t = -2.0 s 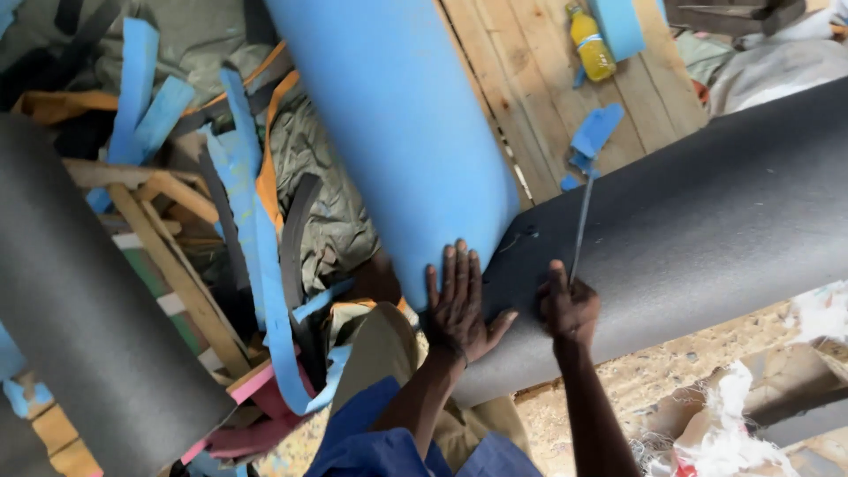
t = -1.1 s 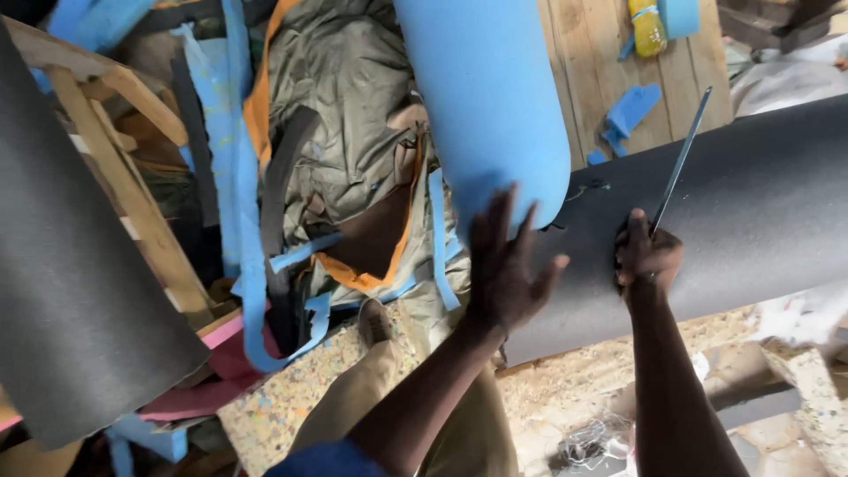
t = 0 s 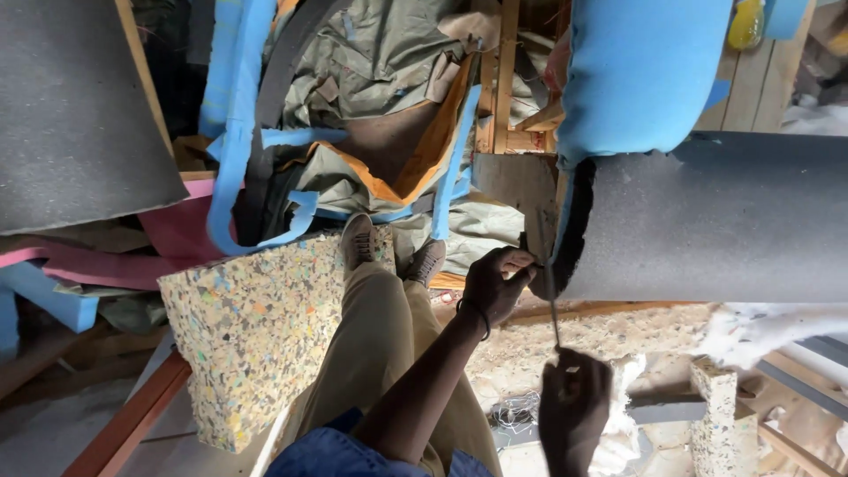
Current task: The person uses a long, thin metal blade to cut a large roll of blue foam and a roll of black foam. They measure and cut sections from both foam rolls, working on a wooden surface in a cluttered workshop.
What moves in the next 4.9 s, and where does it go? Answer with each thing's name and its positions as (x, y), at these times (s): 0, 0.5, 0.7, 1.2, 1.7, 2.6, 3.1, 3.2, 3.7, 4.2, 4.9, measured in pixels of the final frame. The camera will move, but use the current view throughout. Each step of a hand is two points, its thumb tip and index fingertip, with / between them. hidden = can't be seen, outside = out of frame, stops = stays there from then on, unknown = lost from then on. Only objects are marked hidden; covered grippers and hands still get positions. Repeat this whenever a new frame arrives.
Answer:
long thin metal blade: (553, 305) (558, 311) (562, 263) (580, 290) (600, 247) (608, 228) (606, 235) (591, 229) (575, 243) (574, 264) (559, 308)
thin black foam strip: (526, 252) (541, 256) (548, 256) (551, 255) (561, 225) (572, 216) (567, 216) (569, 216) (564, 216) (559, 218) (551, 226)
left hand: (534, 270)/(533, 259) (553, 258)/(550, 251) (547, 261)/(546, 258) (554, 256)/(550, 244) (570, 217)/(567, 217) (575, 211)/(573, 214) (568, 209)/(569, 217) (567, 208)/(568, 215) (562, 205)/(563, 211) (554, 206)/(557, 210) (542, 201)/(547, 205)
right hand: (556, 362)/(565, 350) (555, 365)/(559, 363) (560, 320)/(558, 323) (580, 379)/(600, 361) (651, 293)/(652, 258) (677, 251)/(644, 233) (674, 261)/(655, 246) (644, 252)/(621, 234) (623, 282)/(596, 257) (597, 299)/(573, 260) (577, 394)/(572, 349)

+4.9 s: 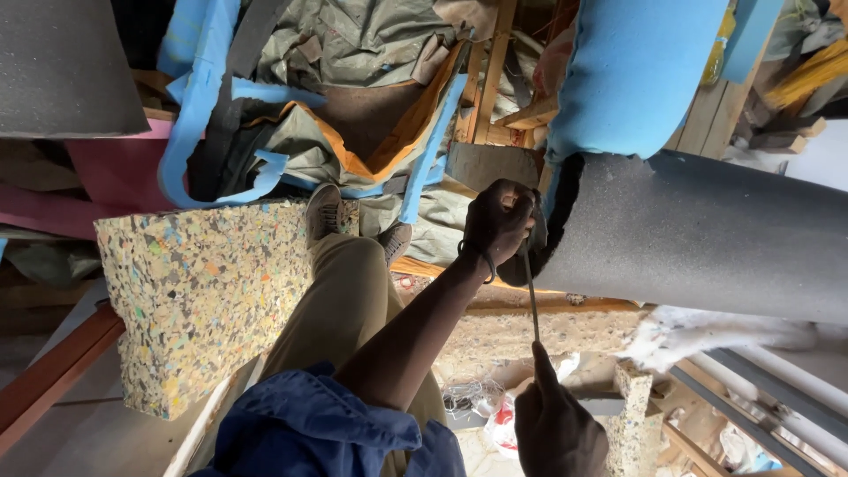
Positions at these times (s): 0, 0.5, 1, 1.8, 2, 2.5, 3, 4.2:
long thin metal blade: (531, 294) (511, 335) (516, 302) (517, 234) (499, 265) (506, 238) (512, 223) (509, 220)
thin black foam strip: (534, 216) (470, 125) hidden hidden hidden hidden hidden hidden
left hand: (530, 191)/(533, 195) (455, 142)/(419, 124) (502, 231)/(497, 236) (502, 230)/(494, 233) (502, 237)/(495, 242) (498, 249)/(493, 248) (494, 247)/(488, 246) (495, 233)/(489, 235)
right hand: (540, 374)/(538, 333) (526, 401)/(530, 369) (496, 363)/(499, 360) (476, 284)/(474, 302) (465, 306)/(462, 324) (466, 285)/(464, 298) (468, 273)/(465, 287) (460, 270)/(454, 281)

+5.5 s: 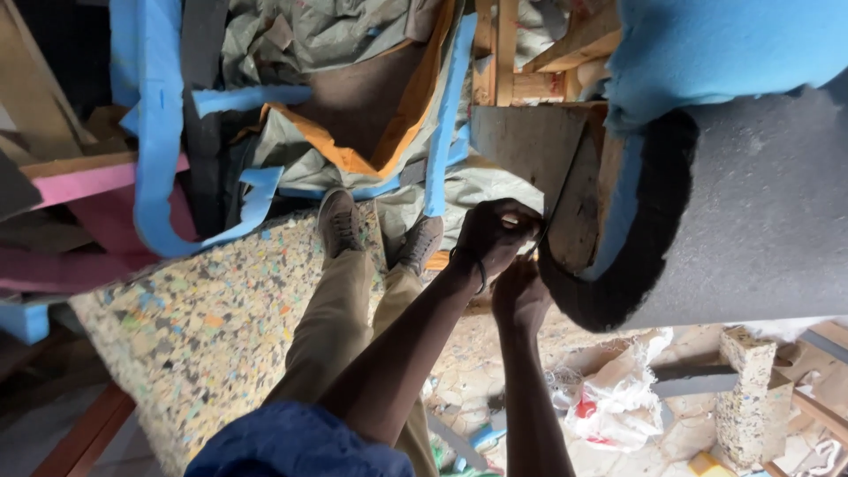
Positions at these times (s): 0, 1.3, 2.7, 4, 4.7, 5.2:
long thin metal blade: (566, 179) (506, 278) outside outside outside outside
left hand: (536, 224)/(540, 218) (494, 101)/(503, 115) outside outside outside outside
right hand: (509, 269)/(504, 282) (528, 354)/(536, 375) outside outside outside outside

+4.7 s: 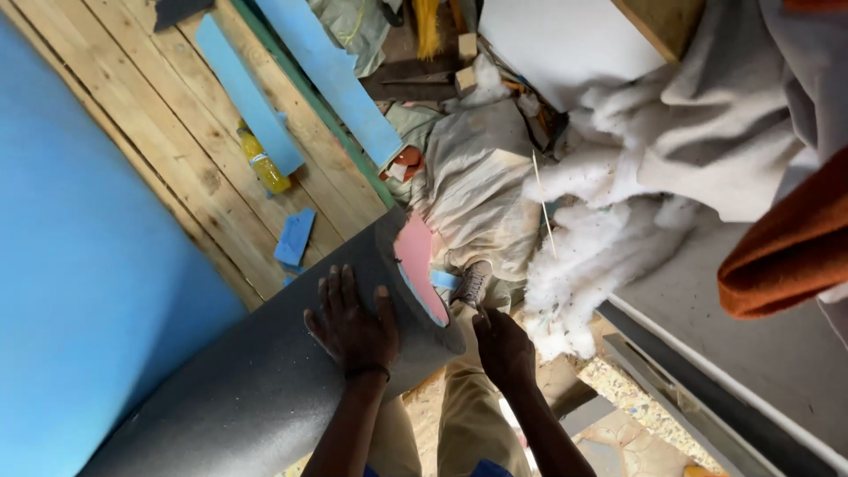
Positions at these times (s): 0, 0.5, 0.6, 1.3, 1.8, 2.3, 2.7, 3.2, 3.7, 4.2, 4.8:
long thin metal blade: (477, 307) (451, 248) (445, 259) (383, 280) (419, 267) (415, 288) (395, 293) (412, 257) (347, 233) (368, 226) (346, 216)
left hand: (381, 285)/(347, 267) (379, 282)/(345, 266) (377, 283)/(344, 265) (375, 280)/(354, 256) (388, 248)/(384, 236) (403, 248)/(392, 244) (388, 199)/(388, 203) (252, 320)/(257, 300) (292, 311)/(279, 295) (367, 238)/(364, 225) (374, 230)/(375, 219)
right hand: (472, 309)/(476, 308) (488, 333)/(479, 320) (483, 350)/(472, 334) (414, 346)/(411, 314) (434, 334)/(436, 308) (440, 321)/(432, 308) (432, 341)/(420, 320) (438, 353)/(440, 332) (389, 290)/(389, 258) (391, 288)/(403, 252) (368, 272)/(365, 242)

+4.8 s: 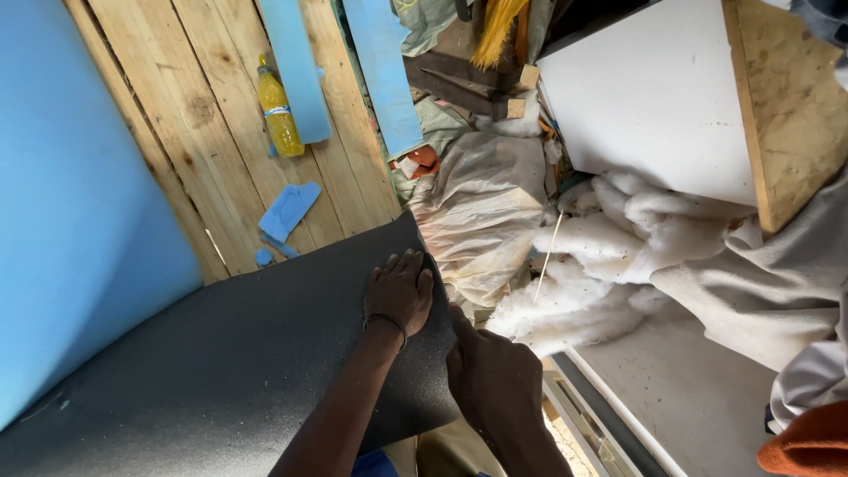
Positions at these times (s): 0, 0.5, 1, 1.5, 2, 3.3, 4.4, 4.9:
long thin metal blade: (439, 276) (428, 249) (433, 256) (434, 257) (436, 257) (456, 279) (444, 270) (284, 422)
small black foam offcut: hidden hidden hidden hidden hidden (441, 272) (366, 264) outside
left hand: (427, 271)/(421, 253) (426, 273)/(418, 253) (425, 274)/(418, 253) (423, 274)/(418, 254) (424, 272)/(418, 253) (450, 266)/(442, 269) (349, 267)/(363, 254) outside
right hand: (459, 350)/(451, 309) (440, 330)/(439, 289) (437, 344)/(443, 298) (441, 340)/(443, 299) (439, 344)/(444, 301) (456, 331)/(455, 327) (496, 380)/(487, 360) (363, 468)/(385, 442)

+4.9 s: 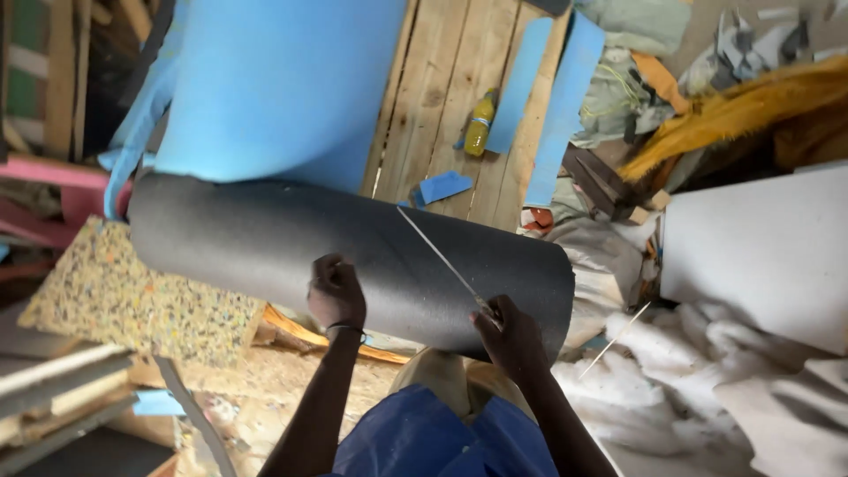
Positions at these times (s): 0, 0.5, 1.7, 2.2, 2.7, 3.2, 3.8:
long thin metal blade: (439, 256) (328, 261) (230, 199) (257, 176) (284, 171) (270, 179) (242, 207)
small black foam offcut: (337, 272) hidden (378, 294) stops
left hand: (345, 267)/(346, 260) (355, 281)/(377, 278) (264, 261)/(280, 266) (264, 243)/(283, 250) (290, 233)/(304, 244) (294, 230)/(296, 244) (240, 183)/(257, 186)
right hand: (474, 313)/(486, 317) (378, 362)/(378, 381) (220, 301)/(225, 301) (250, 274)/(252, 270) (266, 264)/(263, 266) (279, 267)/(272, 264) (265, 294)/(263, 295)

